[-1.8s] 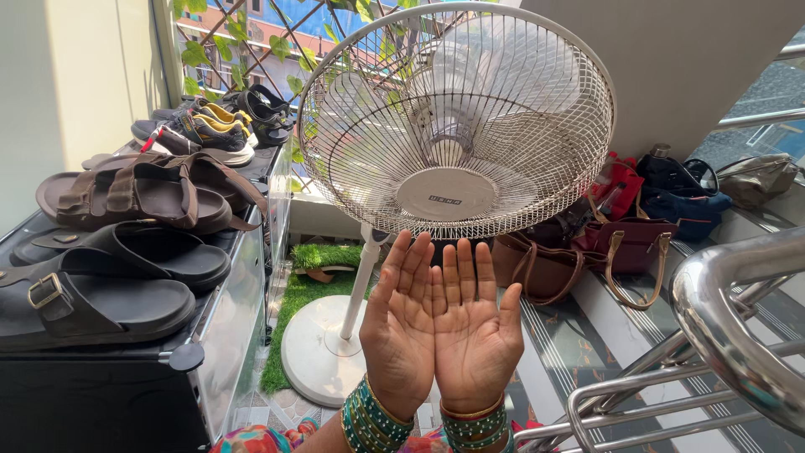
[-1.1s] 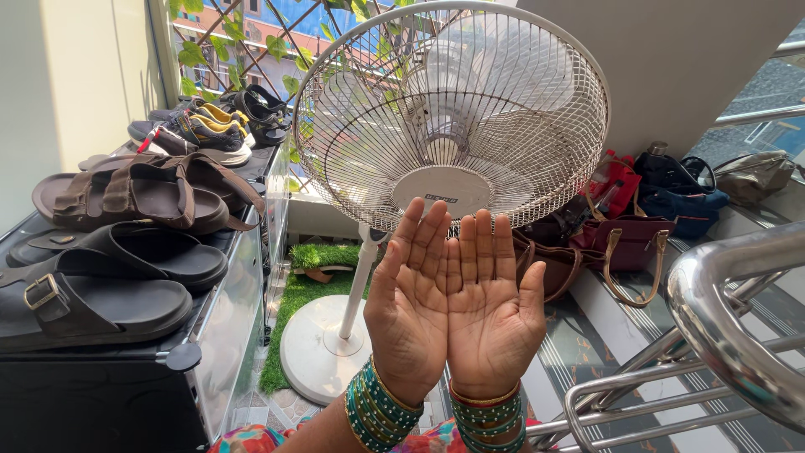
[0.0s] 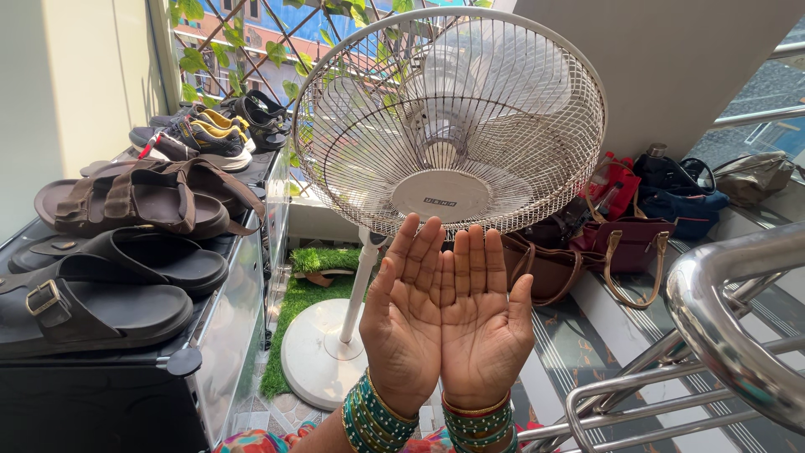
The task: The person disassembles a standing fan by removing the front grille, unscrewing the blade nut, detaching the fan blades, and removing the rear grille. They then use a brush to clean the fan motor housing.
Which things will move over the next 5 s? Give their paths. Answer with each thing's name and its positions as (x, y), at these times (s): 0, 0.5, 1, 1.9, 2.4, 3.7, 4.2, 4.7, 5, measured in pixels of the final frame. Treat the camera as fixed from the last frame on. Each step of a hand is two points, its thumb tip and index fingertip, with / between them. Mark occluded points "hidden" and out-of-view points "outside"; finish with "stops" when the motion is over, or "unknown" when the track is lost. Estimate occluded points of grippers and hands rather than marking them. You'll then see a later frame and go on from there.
left hand: (386, 260)/(415, 221) (384, 265)/(411, 226) (413, 269)/(430, 226) (435, 26)/outside (436, 12)/(437, 12) (441, 87)/(434, 22) (499, 60)/(479, 10) (507, 126)/(531, 26) (510, 123)/(533, 24)
right hand: (532, 280)/(492, 235) (524, 281)/(486, 240) (478, 279)/(478, 240) (564, 50)/(573, 22) (544, 49)/(543, 29) (542, 59)/(543, 40) (577, 113)/(580, 83) (562, 140)/(577, 89) (559, 140)/(583, 93)

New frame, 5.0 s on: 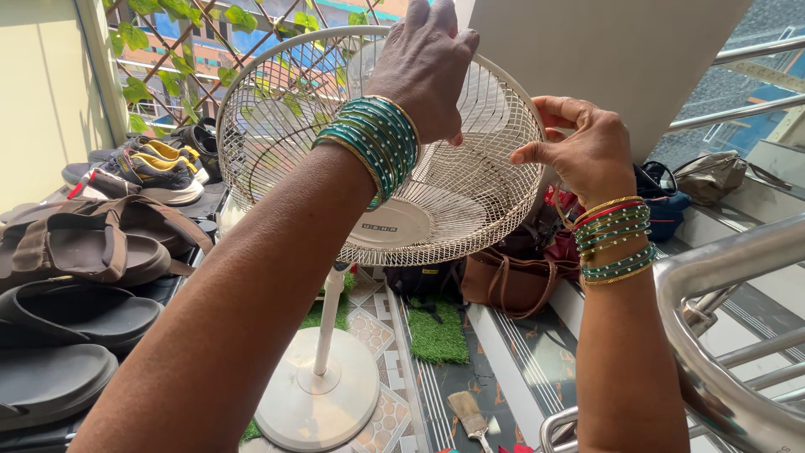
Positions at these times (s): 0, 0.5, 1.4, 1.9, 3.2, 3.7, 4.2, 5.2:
white wire front fan grille: (384, 157) (380, 158) (382, 156) (379, 158) (392, 156) (393, 159) (392, 164) (337, 420)
left hand: (458, 142)/(469, 35) (463, 139)/(466, 40) (460, 140)/(468, 36) (457, 145)/(466, 37) (320, 101)/(240, 25) (265, 176)/(223, 114) (263, 184)/(219, 121) (386, 429)/(370, 434)
right hand: (513, 156)/(532, 104) (535, 175)/(540, 135) (501, 206)/(543, 161) (494, 235)/(516, 197) (487, 228)/(529, 190) (494, 223)/(527, 185) (490, 226)/(525, 189) (397, 308)/(414, 282)

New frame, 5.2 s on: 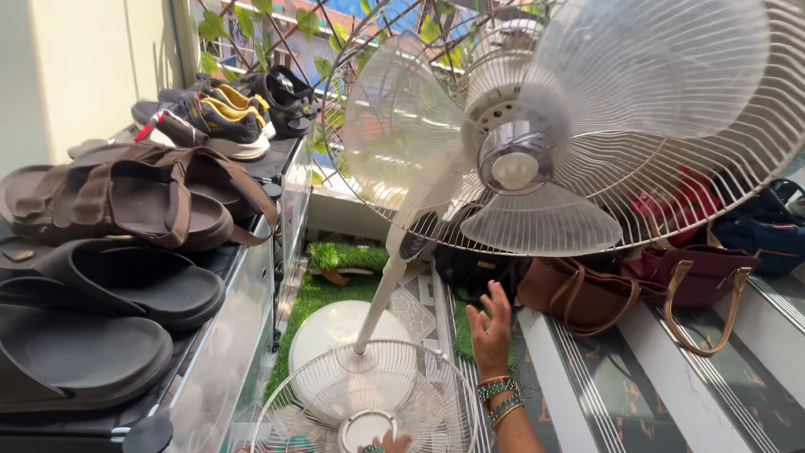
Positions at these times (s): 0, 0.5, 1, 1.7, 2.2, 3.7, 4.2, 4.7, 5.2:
white wire front fan grille: (369, 415) (359, 425) (382, 423) (447, 411) (455, 395) (509, 337) (499, 333) (476, 343) (483, 367)
right hand: (461, 316)/(484, 290) outside (402, 434)/(425, 440) (498, 394)/(504, 371) (513, 413)/(521, 399) (534, 347)/(558, 345) (528, 348)/(548, 355) (508, 350)/(530, 351) (523, 382)/(555, 394)

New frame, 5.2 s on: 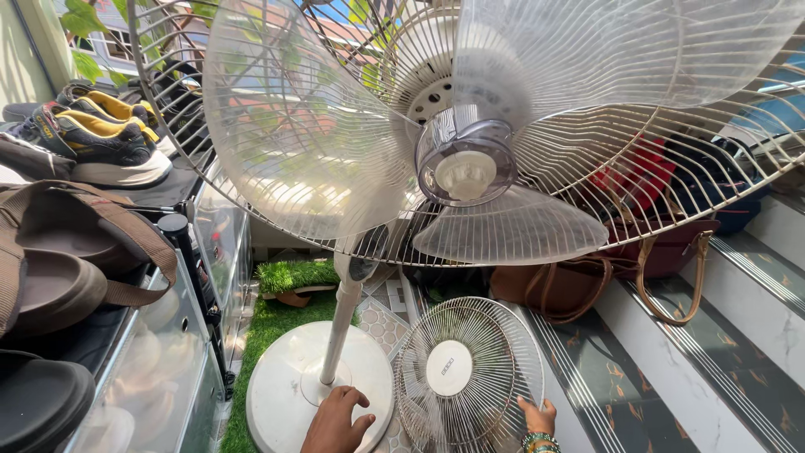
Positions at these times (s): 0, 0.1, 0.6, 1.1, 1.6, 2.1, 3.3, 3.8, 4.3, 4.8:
white wire front fan grille: (468, 377) (468, 378) (469, 378) outside stops
white plastic blade nut: (465, 175) (465, 175) (465, 175) (465, 175) (465, 175) (453, 181) (446, 180) (445, 183) (449, 181) (457, 184)
left hand: (371, 420)/(363, 407) (370, 419)/(363, 407) (369, 417)/(362, 404) (378, 365)/(379, 360) (409, 205)/(411, 150) (413, 177)/(423, 136) (412, 170)/(419, 146) (417, 166)/(421, 147) (423, 167)/(427, 147) (426, 171)/(432, 148)
right hand: (513, 387)/(548, 393) (516, 391)/(549, 402) (532, 387)/(558, 393) (484, 328)/(486, 315) (457, 217)/(485, 186) (422, 195)/(460, 181) (447, 210)/(440, 188) (451, 208)/(436, 171) (446, 203)/(453, 173) (423, 198)/(484, 198)

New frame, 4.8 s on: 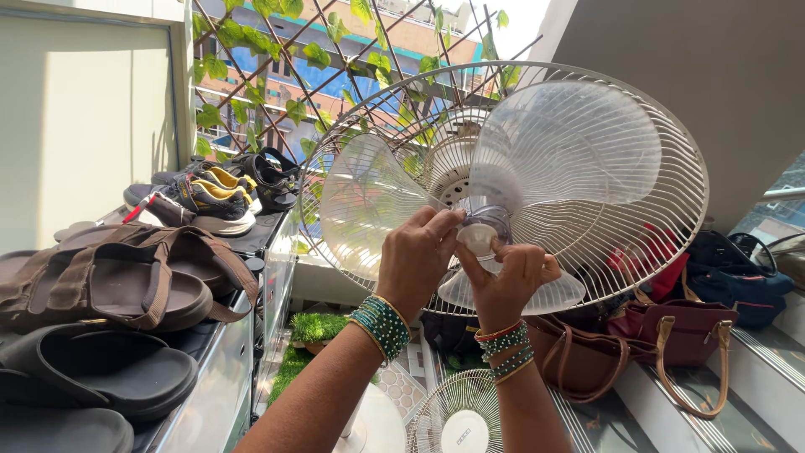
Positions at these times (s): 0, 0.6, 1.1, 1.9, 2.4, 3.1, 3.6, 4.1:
right hand: (452, 247)/(494, 251) (454, 248)/(491, 247) (464, 255)/(479, 237) (467, 255)/(480, 239) (458, 263)/(482, 242) (460, 261)/(483, 243) (454, 258)/(491, 248) (456, 256)/(493, 254)

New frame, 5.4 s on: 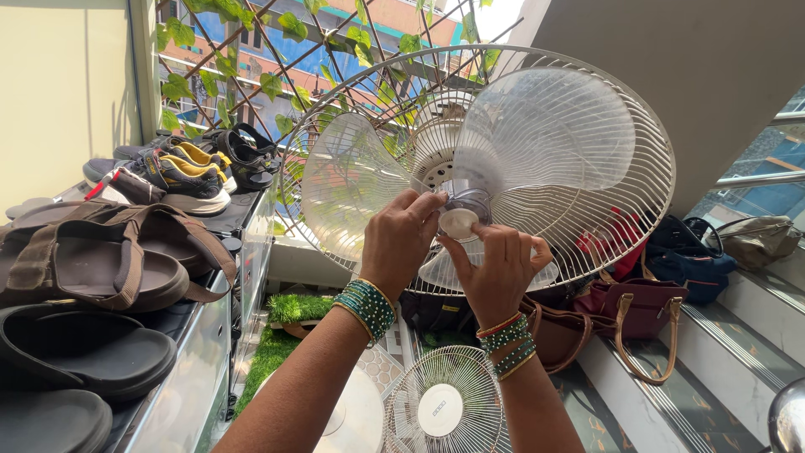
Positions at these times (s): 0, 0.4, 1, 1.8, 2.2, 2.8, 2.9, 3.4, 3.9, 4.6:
white plastic blade nut: (458, 224) (458, 223) (458, 225) (452, 237) (452, 244) (482, 325) (492, 346) outside outside outside
left hand: (439, 210)/(443, 197) (439, 211)/(443, 198) (439, 211)/(443, 198) (440, 211)/(444, 198) (440, 211)/(444, 198) (431, 226)/(437, 202) (428, 254)/(434, 231) outside outside outside
right hand: (439, 240)/(477, 232) (446, 236)/(467, 221) (441, 240)/(472, 223) (437, 250)/(461, 227) (438, 252)/(462, 236) (466, 326)/(487, 320) (476, 348)/(494, 344) outside outside outside

